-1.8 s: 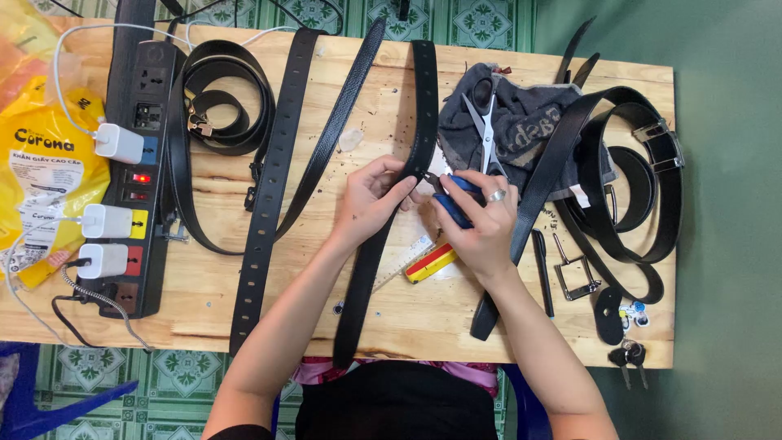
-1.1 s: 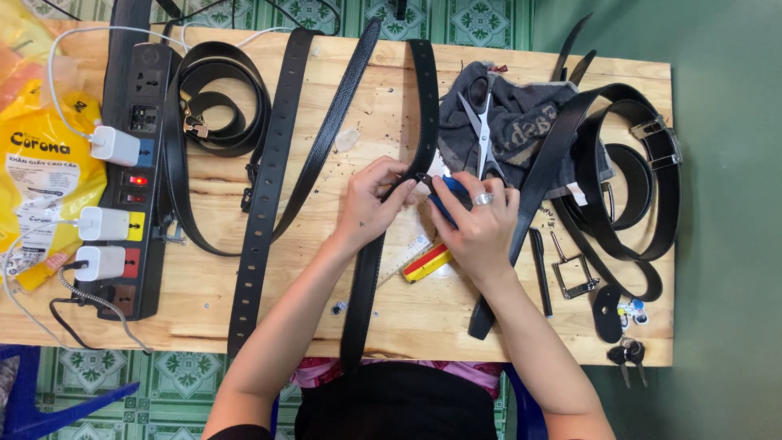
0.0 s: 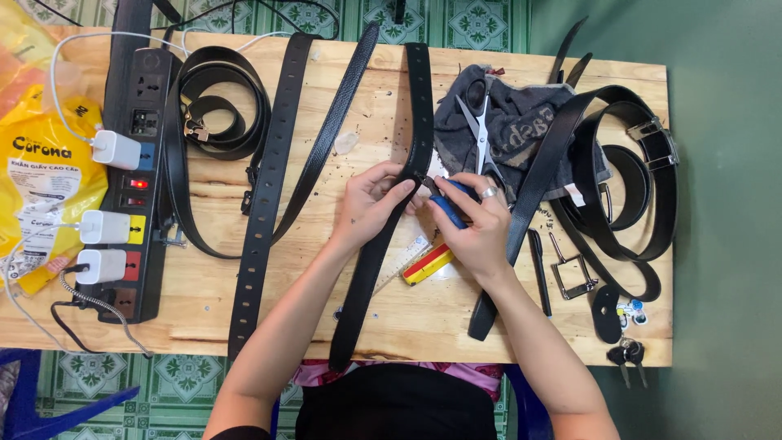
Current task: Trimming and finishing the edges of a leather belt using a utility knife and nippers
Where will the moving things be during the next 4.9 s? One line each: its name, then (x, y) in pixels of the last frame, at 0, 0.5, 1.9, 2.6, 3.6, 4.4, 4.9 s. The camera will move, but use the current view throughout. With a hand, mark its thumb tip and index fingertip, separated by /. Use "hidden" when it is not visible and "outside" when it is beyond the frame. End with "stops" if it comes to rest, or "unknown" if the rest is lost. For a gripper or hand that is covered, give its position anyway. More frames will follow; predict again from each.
left hand: (413, 182)/(418, 173) (413, 184)/(419, 176) (417, 183)/(415, 169) (410, 176)/(415, 166) (413, 182)/(424, 158) (411, 188)/(426, 171) (415, 182)/(428, 161)
right hand: (432, 201)/(437, 179) (429, 198)/(435, 180) (428, 200)/(435, 179) (455, 205)/(443, 182) (453, 196)/(437, 201) stops

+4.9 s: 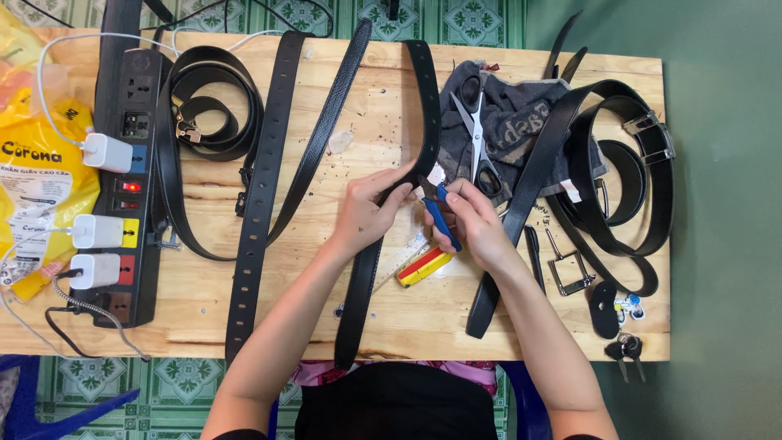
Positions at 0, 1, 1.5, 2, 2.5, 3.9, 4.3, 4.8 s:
black leather belt strap: (391, 196) (383, 203) (383, 206) (384, 205) (383, 204) (380, 199) (377, 198) (374, 196)
blue-handled nippers: (437, 205) (446, 194) (446, 194) (470, 185) (493, 179) (494, 169) stops
yellow and red screwdriver: (434, 262) (434, 262) (434, 262) (434, 262) (434, 262) (457, 237) (458, 231) (454, 203)
left hand: (409, 181)/(421, 159) (400, 178)/(407, 167) (403, 181)/(402, 170) (398, 175)/(401, 165) (361, 153)/(369, 160) (394, 172)/(409, 160) (391, 172)/(404, 145) (384, 172)/(394, 140)
right hand: (448, 194)/(434, 197) (450, 198)/(446, 187) (431, 199)/(436, 187) (454, 184)/(467, 174) (479, 169)/(488, 155) (444, 245)/(449, 241) (452, 229)/(462, 224) (454, 206)/(469, 204)

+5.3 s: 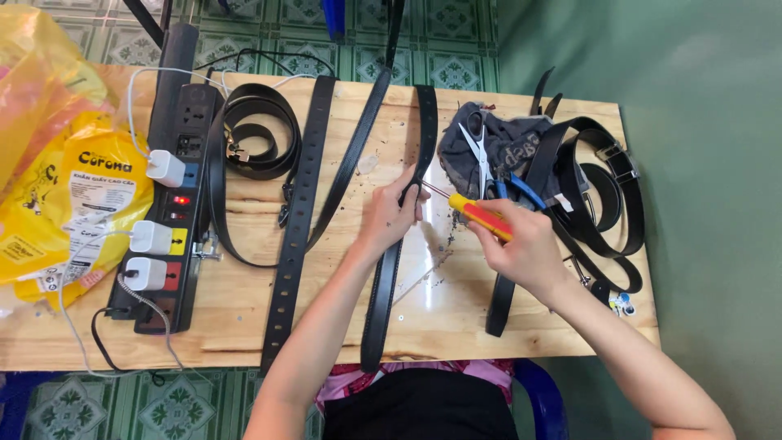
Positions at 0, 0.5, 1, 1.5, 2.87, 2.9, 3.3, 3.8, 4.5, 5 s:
black leather belt strap: (401, 210) (396, 212) (399, 214) (401, 223) (408, 221) (408, 221) (401, 232) (401, 238) (406, 245) (404, 247)
yellow and red screwdriver: (472, 211) (461, 203) (455, 198) (430, 196) (436, 199) (437, 200) (431, 221) (440, 241) (462, 279) (469, 283)
left hand: (413, 187)/(421, 162) (410, 192)/(418, 166) (411, 193)/(419, 168) (410, 197)/(423, 170) (432, 198)/(398, 146) (434, 200)/(391, 144) (437, 211)/(435, 211) (433, 221)/(435, 216) (435, 239)/(435, 235) (434, 239)/(433, 237)
right hand: (465, 223)/(470, 205) (483, 213)/(465, 209) (458, 215)/(453, 187) (438, 214)/(428, 191) (431, 209)/(434, 200) (431, 212)/(432, 201) (424, 230)/(429, 230) (437, 243)/(431, 257) (460, 283)/(459, 300) (465, 295)/(465, 295)

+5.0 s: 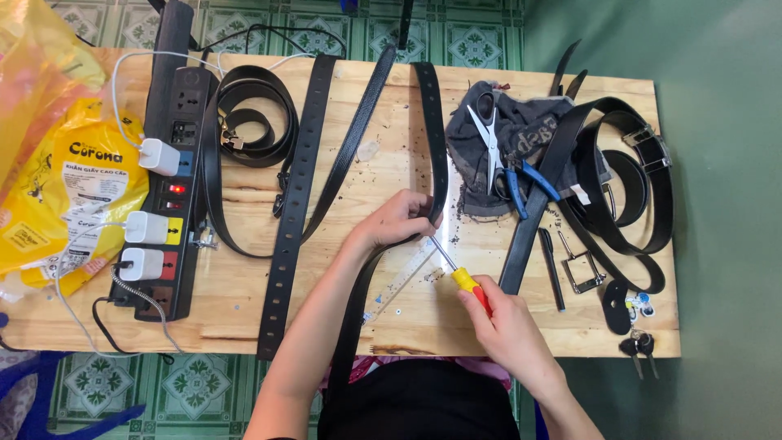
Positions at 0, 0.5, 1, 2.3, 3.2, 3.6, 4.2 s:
black leather belt strap: (401, 241) (405, 238) (398, 241) (419, 206) (400, 203) (378, 206) (387, 207)
yellow and red screwdriver: (467, 282) (467, 286) (469, 288) (495, 175) (486, 178) (454, 182) (453, 193)
left hand: (433, 232)/(431, 230) (432, 229)/(433, 231) (431, 226)/(434, 228) (421, 168)/(425, 158) (394, 159)/(395, 164) (403, 169)/(411, 152) (411, 163)/(427, 163)
right hand: (463, 294)/(463, 293) (462, 297)/(463, 296) (463, 305)/(476, 278) (479, 184)/(489, 169) (478, 197)/(489, 167) (452, 201)/(449, 184) (508, 204)/(527, 177)

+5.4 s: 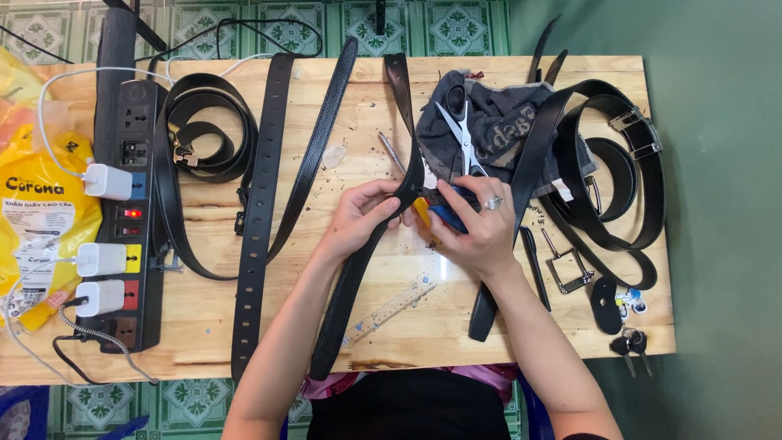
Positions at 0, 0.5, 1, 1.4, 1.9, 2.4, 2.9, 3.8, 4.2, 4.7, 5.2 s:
black leather belt strap: (379, 226) (375, 225) (371, 220) (368, 218) (371, 212) (369, 214) (370, 214) (382, 220) (376, 218) (379, 217) (368, 219)
left hand: (401, 199)/(411, 190) (399, 196)/(411, 189) (399, 196)/(411, 187) (393, 195)/(406, 185) (395, 196)/(411, 189) (393, 194)/(409, 190) (392, 192)/(408, 187) (390, 191)/(388, 166) (405, 198)/(410, 192) (395, 204)/(391, 187) (392, 186)/(394, 178)

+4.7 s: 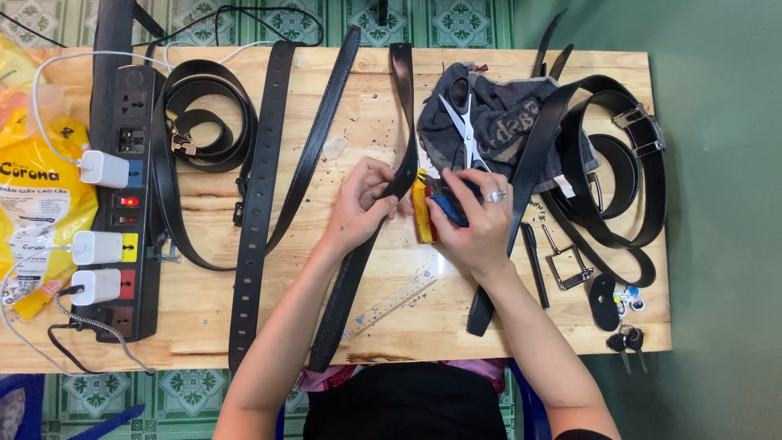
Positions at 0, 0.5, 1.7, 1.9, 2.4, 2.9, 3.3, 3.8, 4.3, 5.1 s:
blue-handled nippers: (445, 199) (440, 199) (436, 203) (437, 203) (437, 205) (444, 202) (440, 202) (441, 202) (427, 215) (432, 213)
left hand: (398, 198)/(394, 180) (395, 179)/(397, 171) (406, 189)/(411, 176) (406, 189)/(413, 177) (404, 187)/(411, 175) (402, 184)/(408, 176) (405, 188)/(409, 177) (398, 184)/(404, 172) (404, 189)/(409, 174) (407, 190)/(413, 174)
right hand: (430, 196)/(444, 173) (424, 198)/(440, 173) (421, 200)/(437, 179) (419, 200)/(436, 179) (422, 201)/(436, 182) (432, 199)/(441, 177) (425, 197)/(440, 172) (438, 203)/(429, 183) (437, 205)/(404, 211) (443, 203)/(408, 206)

